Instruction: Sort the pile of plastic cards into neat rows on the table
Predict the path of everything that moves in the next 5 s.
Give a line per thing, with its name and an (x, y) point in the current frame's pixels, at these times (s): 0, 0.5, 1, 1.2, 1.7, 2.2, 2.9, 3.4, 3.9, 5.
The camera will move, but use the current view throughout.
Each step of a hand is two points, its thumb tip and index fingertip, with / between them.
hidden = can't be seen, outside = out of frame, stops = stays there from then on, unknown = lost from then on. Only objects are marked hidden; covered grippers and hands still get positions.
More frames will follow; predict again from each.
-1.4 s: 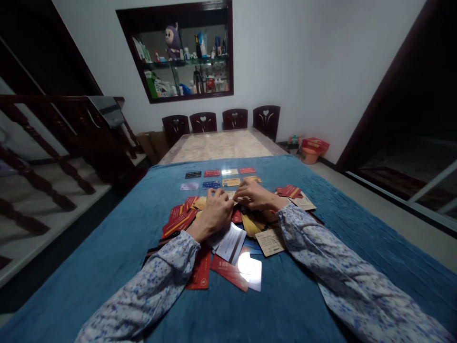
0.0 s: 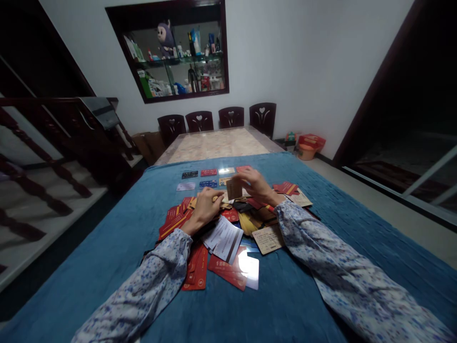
stack of cream cards: (234, 188) (231, 193) (229, 197) (229, 197) (227, 196) (230, 197) (231, 197) (231, 197) (229, 188) (226, 169)
left hand: (221, 197)/(226, 195) (221, 194)/(225, 191) (219, 198)/(223, 196) (218, 197)/(221, 195) (217, 201)/(222, 193) (220, 203)/(223, 193) (224, 206)/(224, 195) (224, 207)/(225, 197) (222, 199)/(222, 193) (220, 179)/(221, 176)
right hand: (235, 181)/(229, 180) (226, 190)/(224, 187) (224, 195)/(223, 190) (234, 197)/(228, 190) (242, 198)/(234, 192) (241, 204)/(235, 190) (243, 203)/(238, 194) (245, 205)/(239, 194) unknown

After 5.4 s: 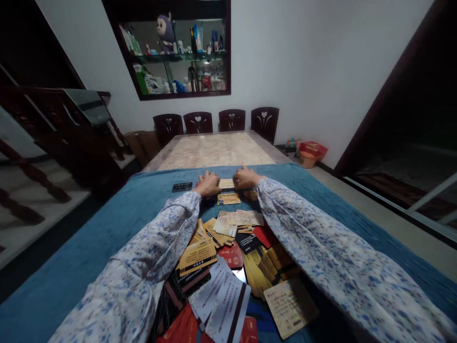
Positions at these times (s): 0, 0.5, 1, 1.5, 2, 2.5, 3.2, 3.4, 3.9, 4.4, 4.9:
stack of red cards with logo: (264, 236) (264, 236) (264, 236) (264, 236) (264, 236) (264, 236) (264, 236) (264, 236) (282, 233) (281, 233) (276, 234)
left hand: (218, 190)/(219, 189) (218, 190)/(217, 190) (218, 191)/(217, 190) (219, 188)/(220, 190) (222, 185)/(222, 189) (221, 192)/(227, 189) (240, 211)/(247, 204) (252, 220)/(258, 215) (280, 239)/(272, 237) (276, 237)/(268, 240) (268, 243)/(263, 244)
right hand: (237, 189)/(235, 185) (237, 187)/(235, 186) (236, 185)/(234, 186) (235, 185)/(233, 185) (239, 185)/(236, 182) (248, 188)/(244, 186) (266, 204)/(261, 202) (273, 212)/(269, 208) (285, 223)/(278, 222) (281, 225)/(275, 225) (287, 234)/(274, 231)

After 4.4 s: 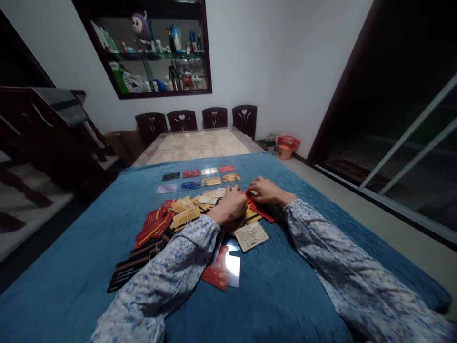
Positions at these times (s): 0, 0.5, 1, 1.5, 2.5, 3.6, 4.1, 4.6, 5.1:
stack of red cards with logo: (248, 199) (245, 199) (240, 201) (238, 198) stops
left hand: (246, 204)/(241, 208) (241, 209)/(237, 211) (230, 199)/(230, 203) (222, 200)/(232, 193) (223, 199)/(229, 195) (223, 201)/(229, 196) (225, 204)/(229, 195) (227, 206)/(229, 194) (229, 204)/(231, 192)
right hand: (252, 197)/(248, 198) (255, 202)/(246, 202) (249, 200)/(242, 201) (250, 200)/(244, 199) (248, 196)/(240, 191) stops

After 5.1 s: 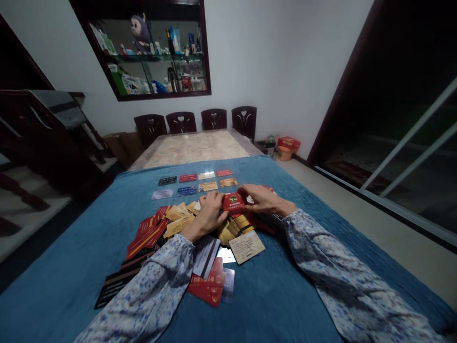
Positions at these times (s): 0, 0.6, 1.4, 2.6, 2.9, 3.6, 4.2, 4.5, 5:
stack of red cards with logo: (233, 202) (238, 193) (243, 173) (241, 169) stops
left hand: (226, 211)/(228, 198) (229, 202)/(230, 194) (237, 182)/(235, 177) (236, 174)/(235, 175) (237, 173)/(235, 175) (237, 173)/(239, 170) (239, 182)/(243, 176) (244, 189)/(249, 183) (260, 196)/(259, 192)
right hand: (243, 207)/(237, 195) (246, 199)/(241, 189) (249, 178)/(247, 174) (248, 173)/(244, 169) unknown

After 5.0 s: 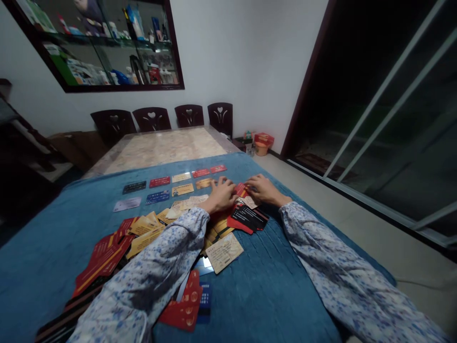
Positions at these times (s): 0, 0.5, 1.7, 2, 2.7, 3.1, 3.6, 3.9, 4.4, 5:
left hand: (237, 196)/(237, 192) (246, 198)/(241, 198) (239, 200)/(237, 205) (238, 195)/(237, 201) (230, 192)/(237, 192) (230, 193)/(237, 185) (229, 194)/(235, 187) (232, 198)/(235, 192) (232, 199)/(233, 195) (231, 199)/(229, 197)
right hand: (246, 189)/(242, 187) (246, 192)/(241, 192) (246, 196)/(241, 195) (248, 191)/(242, 192) (250, 193)/(242, 186) (251, 193)/(241, 184) (247, 195)/(241, 184) (246, 197)/(242, 183) stops

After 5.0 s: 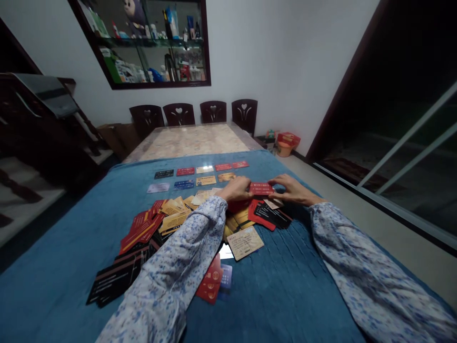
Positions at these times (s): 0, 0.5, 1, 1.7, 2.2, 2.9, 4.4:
stack of red cards with gold text: (261, 189) (247, 189) (223, 187) (195, 181) (188, 176) stops
left hand: (252, 194)/(250, 191) (237, 195)/(235, 192) (212, 193)/(211, 190) (187, 188)/(187, 184) (180, 182)/(182, 176) (178, 179)/(181, 177) (177, 180)/(179, 177)
right hand: (268, 195)/(265, 186) (253, 196)/(253, 187) (228, 194)/(230, 185) (203, 187)/(204, 179) (195, 181)/(196, 174) (193, 179)/(195, 174) (194, 176)/(197, 172)

